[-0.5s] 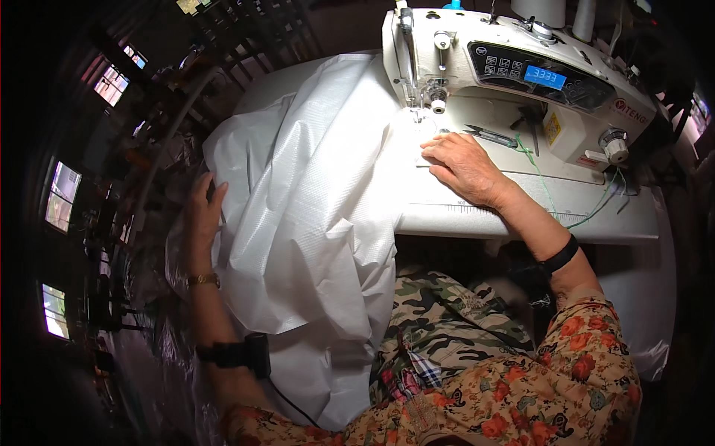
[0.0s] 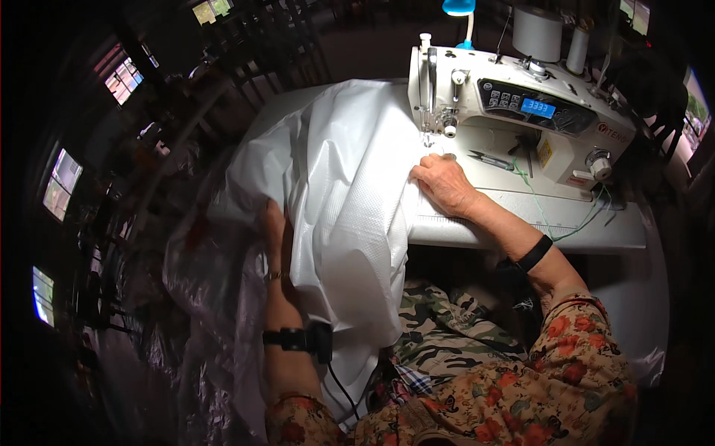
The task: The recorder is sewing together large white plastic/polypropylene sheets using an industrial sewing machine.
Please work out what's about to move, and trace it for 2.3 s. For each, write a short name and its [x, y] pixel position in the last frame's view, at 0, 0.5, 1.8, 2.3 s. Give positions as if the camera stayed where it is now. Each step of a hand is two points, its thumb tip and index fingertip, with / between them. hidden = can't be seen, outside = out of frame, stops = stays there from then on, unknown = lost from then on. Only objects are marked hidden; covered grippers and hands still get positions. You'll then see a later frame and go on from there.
large white woven plastic sheet: [330, 217] [278, 277] [273, 274] [185, 263]
left hand: [287, 210]/[277, 204] [104, 306]/[93, 309] [315, 372]/[306, 356] [105, 307]/[88, 289]
right hand: [424, 181]/[418, 178] [456, 164]/[454, 158] [370, 311]/[378, 281] [309, 374]/[299, 368]

